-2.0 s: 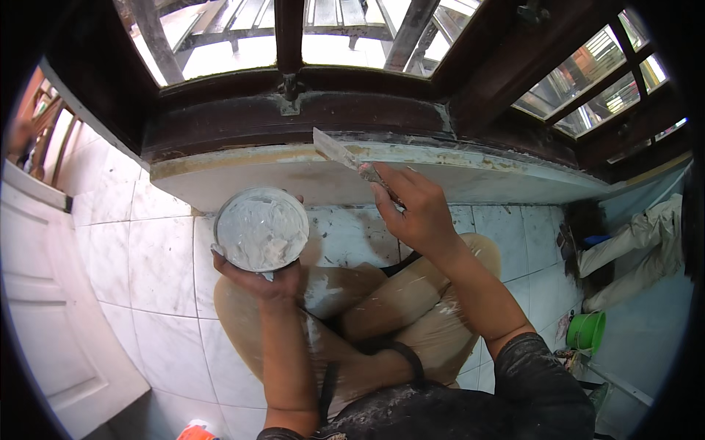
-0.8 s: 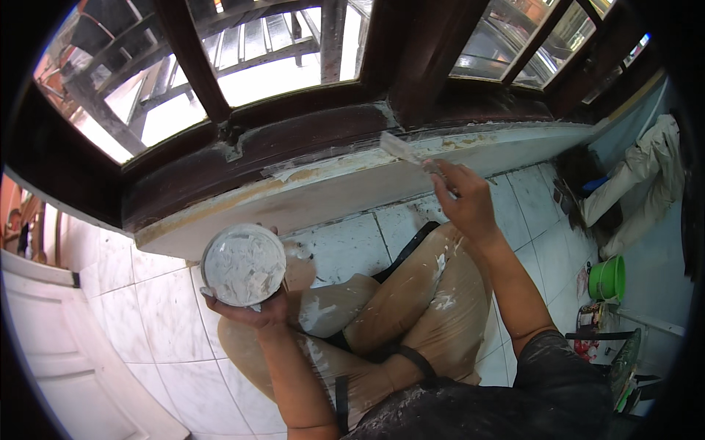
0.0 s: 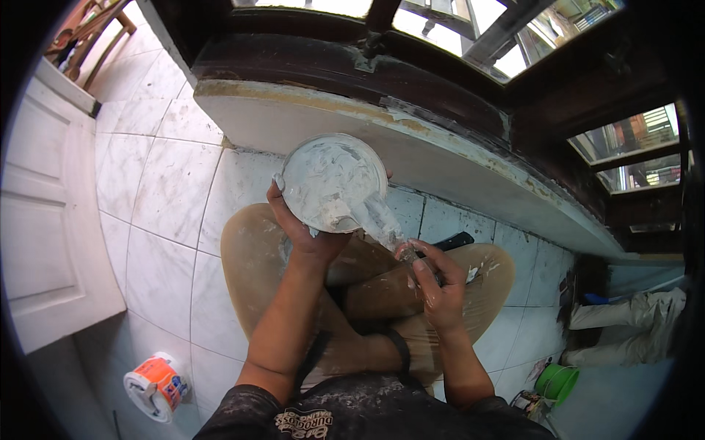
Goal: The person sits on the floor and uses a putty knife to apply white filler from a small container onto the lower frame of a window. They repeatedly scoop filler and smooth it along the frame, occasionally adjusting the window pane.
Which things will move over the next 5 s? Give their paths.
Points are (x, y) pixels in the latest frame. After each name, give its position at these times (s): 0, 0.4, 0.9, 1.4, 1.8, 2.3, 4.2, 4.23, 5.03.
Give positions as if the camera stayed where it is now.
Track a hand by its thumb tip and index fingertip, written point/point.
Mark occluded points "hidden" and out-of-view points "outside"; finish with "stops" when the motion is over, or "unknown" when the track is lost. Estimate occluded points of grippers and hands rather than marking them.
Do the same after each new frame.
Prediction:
round lid with white filler: (334, 183) (325, 175) (329, 174) (315, 172) (298, 171) stops
putty knife: (394, 238) (445, 224) (400, 235) (421, 200) (405, 122) (413, 119) (409, 121) (415, 124) (439, 126)
left hand: (269, 181)/(336, 146) (265, 178)/(317, 143) (290, 185)/(332, 154) (263, 175)/(298, 143) (251, 177)/(283, 140) (267, 174)/(287, 143) (249, 177)/(282, 144) (249, 178)/(282, 145) (245, 175)/(285, 139)
right hand: (413, 265)/(410, 244) (461, 254)/(464, 229) (425, 247)/(419, 227) (436, 230)/(432, 207) (423, 156)/(424, 126) (434, 144)/(432, 121) (423, 145)/(427, 124) (429, 146)/(433, 127) (456, 144)/(460, 129)

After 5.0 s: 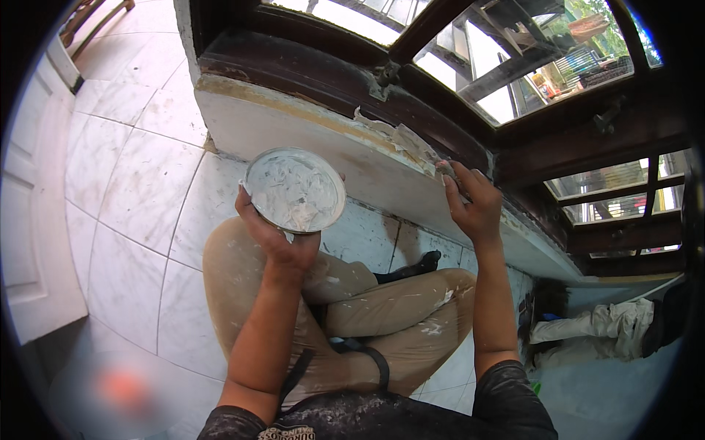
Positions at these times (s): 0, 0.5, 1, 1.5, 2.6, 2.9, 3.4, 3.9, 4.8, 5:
round lid with white filler: (294, 190) (294, 190) (298, 191) (300, 190) (316, 189) (307, 189) (314, 187) (306, 188) (299, 187) (299, 188)
putty knife: (433, 161) (411, 156) (421, 162) (428, 176) (428, 182) (457, 189) (395, 163) (435, 187) (379, 152) (418, 174)
left hand: (238, 188)/(282, 155) (241, 183)/(286, 150) (243, 187)/(286, 153) (245, 186)/(291, 155) (251, 189)/(308, 149) (243, 191)/(299, 149) (249, 187)/(302, 145) (239, 190)/(294, 146) (237, 190)/(286, 145) (235, 192)/(289, 146)
right hand: (447, 179)/(452, 165) (421, 179)/(428, 164) (436, 187)/(443, 172) (438, 204)/(447, 188) (433, 209)/(445, 195) (462, 210)/(471, 201) (400, 193)/(414, 177) (435, 210)/(446, 201) (382, 179)/(394, 168) (419, 198)/(430, 188)

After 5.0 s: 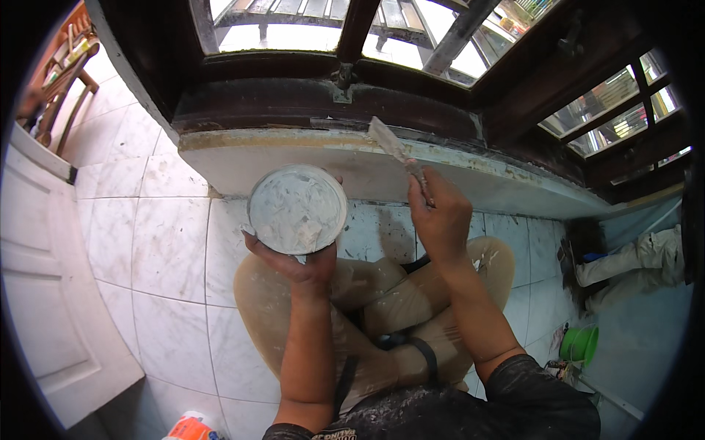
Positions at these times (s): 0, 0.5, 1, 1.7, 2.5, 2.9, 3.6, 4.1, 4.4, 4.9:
round lid with white filler: (297, 209) (322, 208) (325, 210) (308, 212) (321, 208) (315, 207) (310, 207) (289, 211) stops
putty knife: (405, 159) (396, 217) (444, 237) (391, 246) (388, 242) (391, 250) (395, 163) (364, 140) (382, 138) (353, 144)
left hand: (241, 231)/(276, 174) (265, 223)/(306, 180) (265, 219)/(314, 175) (342, 233)/(286, 235) (340, 248)/(309, 201) (345, 246)/(283, 185) (333, 227)/(266, 221) (321, 220)/(244, 235) (322, 218)/(247, 227) (247, 237)/(266, 190)
right hand: (414, 182)/(422, 169) (418, 235)/(412, 236) (456, 254)/(452, 250) (412, 254)/(407, 262) (406, 263)/(405, 252) (413, 266)/(405, 263) (413, 193)/(409, 182) (385, 155)/(382, 137) (407, 150)/(403, 132) (373, 164)/(368, 141)

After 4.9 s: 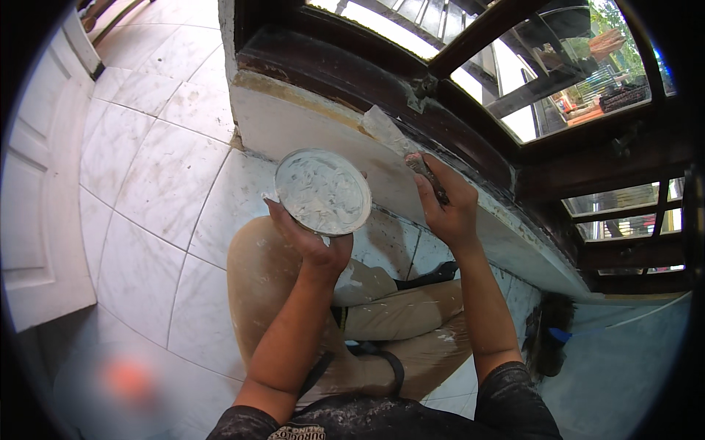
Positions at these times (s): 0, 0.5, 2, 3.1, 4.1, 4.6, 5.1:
round lid with white filler: (323, 192) (324, 192) (320, 191) (328, 193) (177, 198) (213, 188) (237, 183)
putty knife: (408, 153) (443, 160) (446, 176) (456, 242) (347, 122) (274, 175) (437, 275)
left hand: (270, 201)/(303, 161) (262, 199)/(307, 157) (257, 194)/(301, 151) (269, 202)/(316, 153) (132, 239)/(165, 168) (157, 216)/(203, 151) (180, 202)/(228, 143)
right hand: (419, 179)/(423, 157) (449, 181)/(452, 162) (451, 203)/(461, 183) (462, 270)/(459, 257) (275, 149)/(338, 134) (303, 250)/(299, 186) (442, 299)/(453, 268)

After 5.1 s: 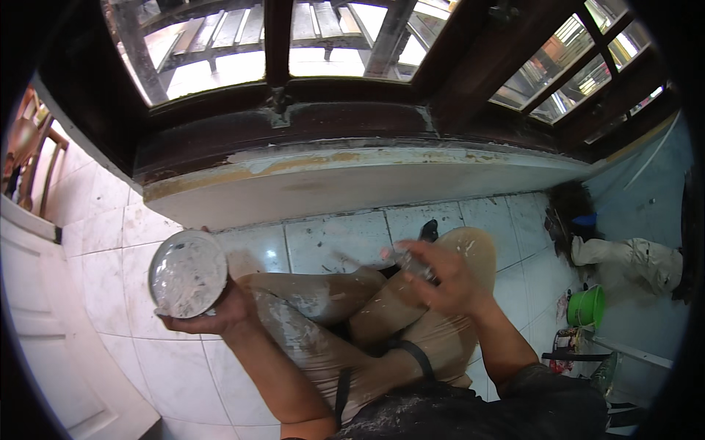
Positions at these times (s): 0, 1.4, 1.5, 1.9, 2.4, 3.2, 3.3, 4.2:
round lid with white filler: (188, 274) (181, 280) stops
putty knife: (390, 255) (422, 127) (406, 124) (327, 104) (227, 113) (208, 158) (265, 142) (207, 121)
left hand: (156, 311)/(167, 248) (147, 313)/(165, 252) (145, 316)/(163, 253) (144, 318)/(160, 254) (151, 321)/(157, 263) stops
right hand: (412, 273)/(400, 242) (408, 117)/(429, 119) (393, 113)/(414, 115) (314, 114)/(343, 111) (225, 124)/(246, 119) (193, 130)/(214, 141) (256, 110)/(273, 123) (193, 139)/(215, 137)

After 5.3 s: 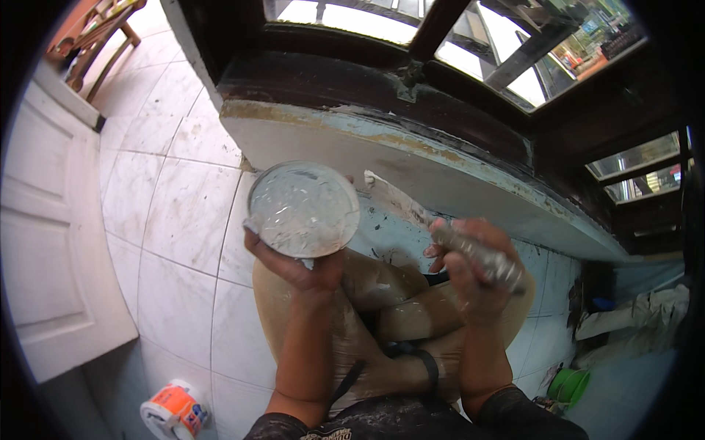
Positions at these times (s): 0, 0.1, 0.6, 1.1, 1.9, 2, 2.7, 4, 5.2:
round lid with white filler: (303, 209) (314, 212) (302, 211) (318, 210) (340, 209) (339, 208) (310, 212) (307, 207) (284, 207)
putty knife: (436, 227) (398, 266) (463, 286) (446, 229) (420, 235) (428, 233) (441, 162) (416, 175) (431, 176)
left hand: (238, 229)/(283, 171) (255, 227)/(306, 173) (295, 258)/(265, 203) (357, 244)/(280, 244) (325, 262)/(336, 207) (319, 259)/(334, 205) (338, 253)/(265, 231) (344, 232)/(257, 227) (272, 231)/(252, 183)
right hand: (448, 245)/(448, 228) (405, 295)/(403, 275) (465, 309)/(475, 289) (471, 233)/(468, 218) (459, 236)/(444, 235) (461, 234)/(444, 233) (448, 181)/(443, 158) (419, 212)/(410, 181) (421, 197)/(437, 167)

